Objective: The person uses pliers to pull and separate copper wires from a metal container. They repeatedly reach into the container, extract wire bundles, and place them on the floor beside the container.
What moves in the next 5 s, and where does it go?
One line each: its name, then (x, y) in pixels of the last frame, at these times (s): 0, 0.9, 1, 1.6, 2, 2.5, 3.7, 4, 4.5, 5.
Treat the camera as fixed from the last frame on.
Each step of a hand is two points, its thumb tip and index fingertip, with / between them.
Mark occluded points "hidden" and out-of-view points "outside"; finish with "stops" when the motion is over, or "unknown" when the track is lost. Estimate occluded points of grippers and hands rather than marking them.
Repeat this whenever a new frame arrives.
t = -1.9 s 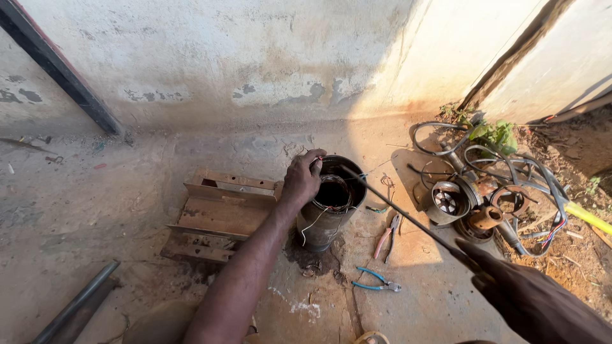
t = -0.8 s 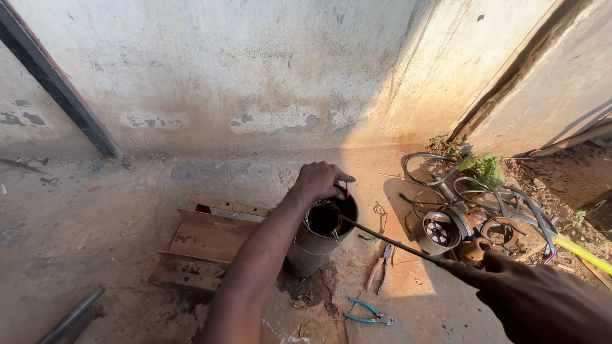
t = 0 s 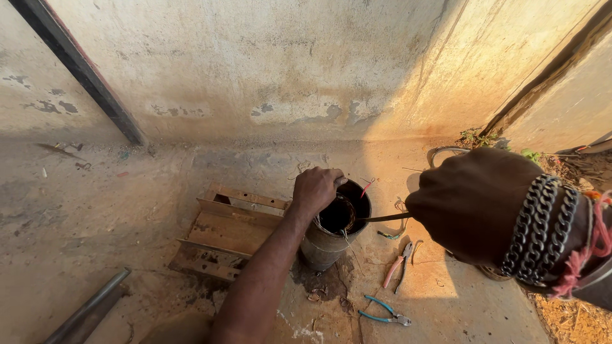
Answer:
long yellow-handled screwdriver: (400, 217) (428, 219) (430, 219) (439, 239) (440, 243) (429, 289) (356, 266) (355, 271) (428, 318) (393, 289)
bundle of copper winding wire: (335, 218) (335, 221) (334, 222) (340, 221) (344, 217) (342, 224) (340, 208) (339, 210) (351, 213) (334, 204)
right hand: (452, 227)/(461, 215) (492, 239)/(457, 221) (495, 237)/(446, 231) (503, 268)/(474, 257) (509, 274)/(480, 257) outside/(475, 329) (348, 319)/(349, 307) (344, 326)/(345, 320) outside (445, 340)/(442, 323)

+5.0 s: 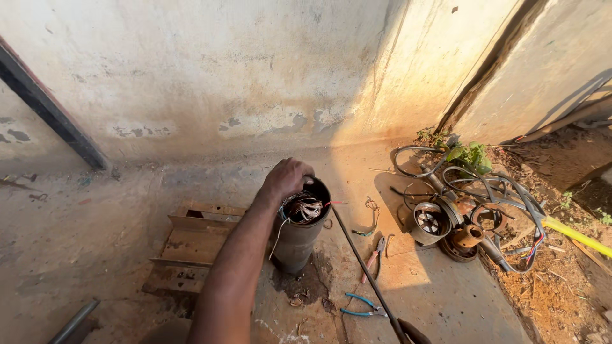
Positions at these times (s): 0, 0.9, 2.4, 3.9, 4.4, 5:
dark metal cylindrical motor housing: (299, 227) (305, 234) (309, 234) (302, 234) (300, 232) (311, 243)
long yellow-handled screwdriver: (371, 282) (382, 270) (335, 254) (359, 312) stops
large pink-handled pliers: (374, 258) (374, 258) (374, 258) (362, 209) (346, 202) (358, 233)
bundle of copper winding wire: (306, 207) (314, 200) (328, 217) (312, 205) (315, 209) (317, 222)
left hand: (311, 178)/(313, 173) (323, 203)/(313, 191) (340, 228)/(312, 163) (320, 211)/(315, 199) (310, 206)/(310, 205) (306, 198)/(310, 188)
right hand: (423, 322)/(419, 308) (426, 325)/(398, 279) (345, 307)/(348, 306) (389, 228)/(369, 202) (352, 210)/(355, 190) (382, 245)/(376, 241)

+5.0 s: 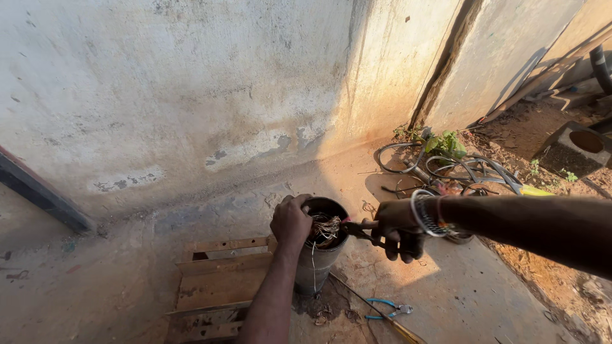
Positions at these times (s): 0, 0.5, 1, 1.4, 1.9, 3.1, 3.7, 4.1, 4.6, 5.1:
dark metal cylindrical motor housing: (318, 248) (311, 246) (315, 244) (310, 240) (309, 241) (316, 236) (318, 231) (319, 232) (327, 231) (315, 218)
large pink-handled pliers: (365, 230) (373, 214) (345, 200) (347, 207) (352, 216) (356, 234) (361, 227) (364, 251) (384, 266) (365, 248)
bundle of copper winding wire: (325, 228) (317, 218) (311, 215) (314, 219) (317, 220) (321, 225) (330, 226) (343, 246) (365, 263) (341, 235)
left hand: (304, 206)/(305, 194) (326, 207)/(309, 201) (318, 210)/(309, 210) (310, 191)/(299, 187) (309, 199)/(300, 195) (314, 196)/(304, 195) (315, 197)/(308, 199) (312, 211)/(309, 209) (320, 211)/(314, 208) (329, 196)/(319, 199)
right hand: (395, 237)/(385, 235) (410, 234)/(386, 220) (354, 204)/(360, 186) (353, 213)/(362, 198) (373, 232)/(367, 216) (375, 241)/(368, 239) (382, 232)/(379, 256) (370, 279)/(373, 284) (359, 280)/(355, 284) (367, 279)/(357, 268)

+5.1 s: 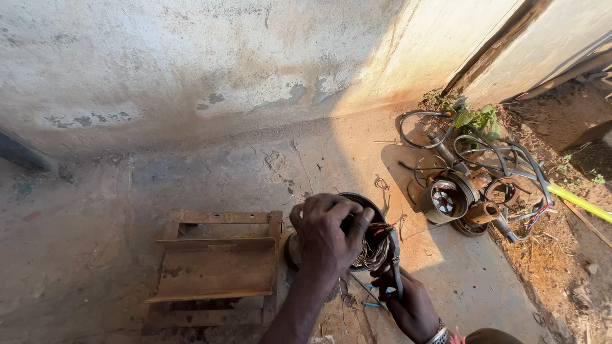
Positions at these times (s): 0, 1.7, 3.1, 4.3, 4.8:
dark metal cylindrical motor housing: (349, 235) (316, 234) (325, 230) (324, 237) (324, 237)
large pink-handled pliers: (394, 260) (396, 259) (397, 249) (390, 255) (390, 246)
bundle of copper winding wire: (373, 250) (378, 226) (371, 231) (358, 238) (364, 236)
left hand: (373, 212)/(354, 208) (380, 236)/(373, 211) (379, 238)/(368, 214) (402, 283)/(375, 263) (435, 287)/(377, 261)
right hand: (392, 297)/(382, 283) (402, 289)/(386, 292) (430, 262)/(411, 274) (408, 278)/(393, 281) (405, 283)/(391, 286)

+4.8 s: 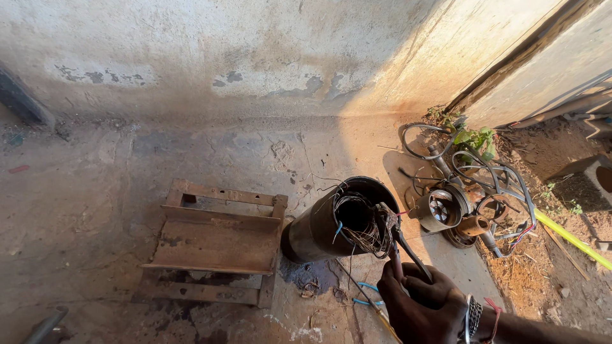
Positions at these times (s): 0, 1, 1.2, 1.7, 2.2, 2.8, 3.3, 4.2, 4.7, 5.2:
large pink-handled pliers: (398, 245) (390, 267) (402, 257) (401, 243) (402, 246) (378, 231) (391, 231) (392, 248) (388, 253) (383, 248)
bundle of copper winding wire: (370, 234) (379, 211) (369, 210) (378, 213) (371, 230) (343, 225) (360, 218) (356, 183) (367, 173) (380, 183)
left hand: (445, 287)/(385, 257) (404, 218)/(384, 193) (393, 207)/(372, 194) (410, 221)/(378, 203) (390, 249)/(366, 245) (390, 264)/(384, 247) (391, 285)/(382, 271) (360, 201)/(344, 199) (370, 194)/(356, 195) (395, 211)/(391, 175)
right hand: (407, 285)/(391, 288) (417, 308)/(369, 278) (429, 284)/(381, 270) (429, 261)/(390, 243) (431, 281)/(388, 276) (385, 264)/(371, 253) (387, 276)/(378, 256) (429, 282)/(404, 241) (418, 299)/(405, 255) (398, 291)/(394, 261)

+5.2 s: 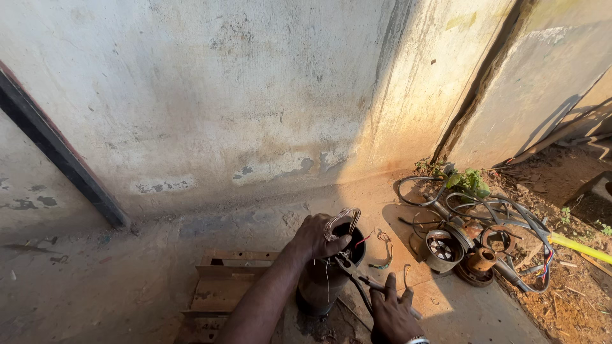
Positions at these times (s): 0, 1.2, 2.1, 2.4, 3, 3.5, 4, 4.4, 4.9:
dark metal cylindrical motor housing: (327, 268) (331, 281) (338, 274) (335, 277) (335, 277) (339, 279) (337, 277) (338, 274) (342, 271)
large pink-handled pliers: (361, 280) (351, 273) (347, 273) (348, 270) (349, 275) (355, 268) (350, 270) (345, 270) (353, 271)
bundle of copper winding wire: (339, 225) (334, 248) (349, 250) (345, 247) stops
left hand: (350, 241)/(350, 219) (333, 228)/(335, 222) (343, 231)/(334, 229) (342, 230)/(334, 226) stops
right hand: (379, 315)/(373, 291) (369, 284)/(371, 264) (370, 302)/(369, 278) (372, 290)/(364, 275) (373, 282)/(371, 263) (382, 281)/(379, 271) (365, 286)/(363, 266) (361, 278)/(370, 255) (378, 288)/(376, 275)

